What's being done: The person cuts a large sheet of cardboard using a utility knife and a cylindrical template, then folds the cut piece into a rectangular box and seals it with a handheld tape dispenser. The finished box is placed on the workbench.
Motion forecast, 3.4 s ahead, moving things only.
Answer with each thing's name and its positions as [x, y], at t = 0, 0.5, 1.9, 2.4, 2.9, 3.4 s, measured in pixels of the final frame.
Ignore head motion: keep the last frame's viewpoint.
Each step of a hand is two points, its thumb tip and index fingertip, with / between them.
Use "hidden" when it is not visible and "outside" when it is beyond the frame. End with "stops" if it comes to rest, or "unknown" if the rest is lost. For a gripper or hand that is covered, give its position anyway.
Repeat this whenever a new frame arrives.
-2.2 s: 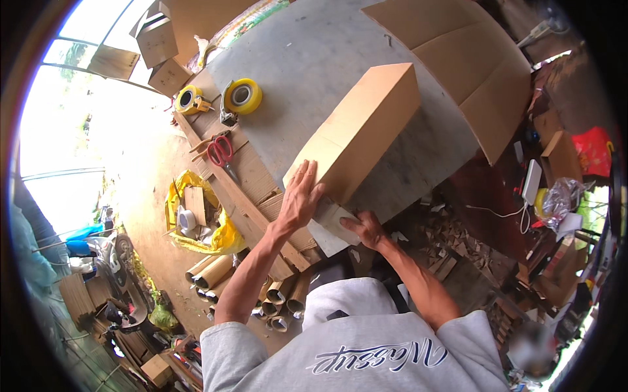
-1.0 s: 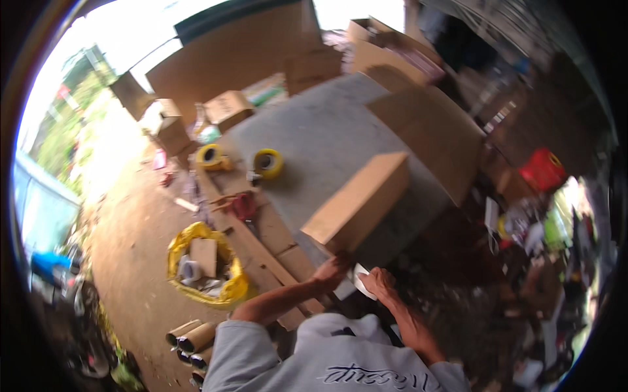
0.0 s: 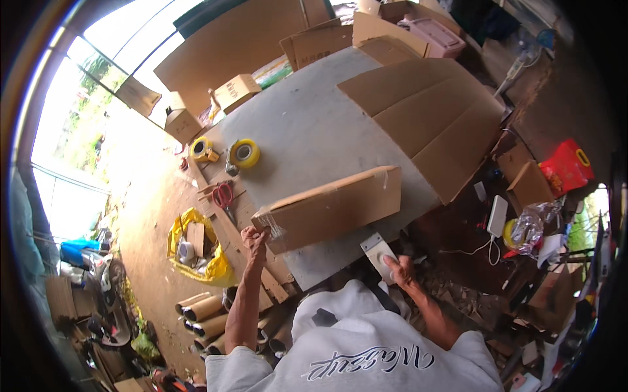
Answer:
folded triangular cardboard box: [329, 209] [333, 210] [335, 208] [334, 207] [341, 213] [334, 202]
white handheld tape dispenser: [380, 257] [359, 256] [347, 238] [344, 234] [357, 274] [354, 269]
left hand: [266, 228]/[262, 230] [322, 235]/[324, 234] [330, 202]/[329, 198] [319, 220]/[329, 201] [319, 217]/[325, 201] [308, 191]/[313, 183]
right hand: [387, 257]/[385, 264] [368, 260]/[364, 258] [353, 237]/[348, 244] [352, 236]/[352, 249] [362, 272]/[358, 275] [361, 269]/[357, 274]

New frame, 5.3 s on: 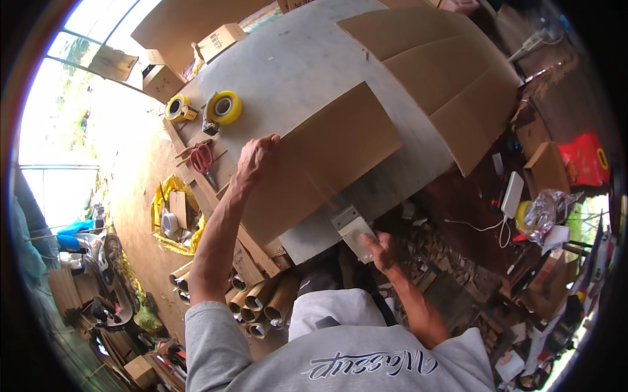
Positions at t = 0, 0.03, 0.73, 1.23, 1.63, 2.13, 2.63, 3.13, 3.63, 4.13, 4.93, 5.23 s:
folded triangular cardboard box: [314, 162] [313, 161] [310, 147] [317, 168] [319, 170] [313, 152] [306, 130] [326, 175] [327, 181] [325, 173] [316, 167] [317, 182]
white handheld tape dispenser: [354, 233] [352, 232] [320, 195] [325, 197] [357, 252] [344, 234] [321, 189] [337, 213] [341, 217] [341, 218] [463, 214] [487, 184]
left hand: [276, 140]/[274, 148] [274, 136]/[271, 145] [280, 124]/[282, 126] [301, 167]/[301, 154] [295, 159]/[295, 154] [279, 123]/[271, 133] [274, 101]/[267, 104] [308, 172]/[305, 164] [320, 182]/[326, 160] [313, 201]/[330, 183] [317, 159]/[307, 139] [306, 181]/[304, 155]
right hand: [364, 236]/[358, 239] [362, 234]/[357, 236] [329, 193]/[336, 212] [331, 200]/[331, 209] [363, 251]/[359, 254] [354, 236]/[350, 242] [331, 193]/[332, 198] [346, 215]/[345, 223] [345, 215]/[343, 218] [338, 206]/[352, 219] [460, 211]/[458, 225] [474, 180]/[476, 191]

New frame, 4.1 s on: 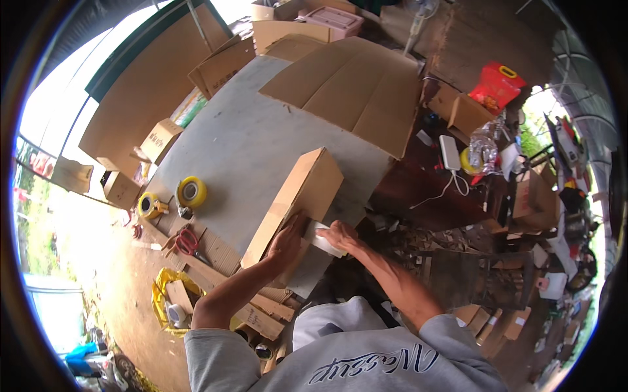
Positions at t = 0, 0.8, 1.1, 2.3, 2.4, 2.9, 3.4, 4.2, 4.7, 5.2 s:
folded triangular cardboard box: [296, 211] [287, 210] [293, 222] [312, 200] [312, 198] [311, 190] [297, 203] [289, 216] stops
white handheld tape dispenser: [325, 238] [418, 190] [425, 158] [424, 149] stops
red and black utility knife: hidden [434, 158] [434, 158] [445, 156] [451, 158] [370, 203] [354, 176] [345, 177] [347, 178] [337, 183]
left hand: [296, 237]/[304, 217] [285, 203]/[271, 190] [283, 224]/[274, 204] [306, 194]/[302, 182] [307, 195]/[303, 182] [309, 193]/[304, 181] [316, 186]/[308, 179] [321, 178]/[313, 183] stops
right hand: [318, 231]/[333, 239] [416, 190]/[421, 202] [415, 161]/[422, 169] [444, 168]/[447, 166] [454, 162]/[456, 161] [375, 211]/[368, 210] [360, 179]/[352, 179] [347, 178]/[340, 180] [349, 184]/[347, 191] [344, 191]/[346, 182]

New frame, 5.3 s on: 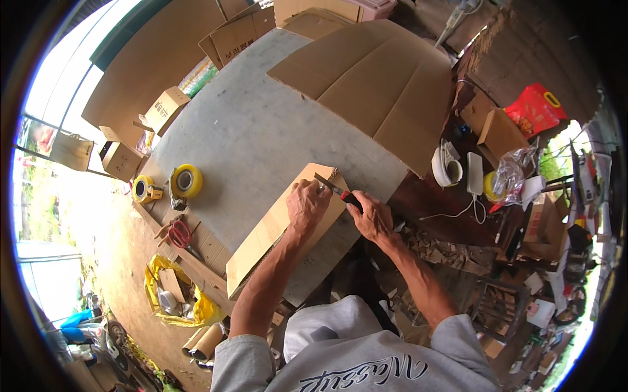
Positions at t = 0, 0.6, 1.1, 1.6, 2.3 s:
right hand: [349, 205]/[354, 194] [353, 201]/[358, 187] [358, 195]/[361, 183] [351, 204]/[357, 196] [349, 199]/[357, 192]

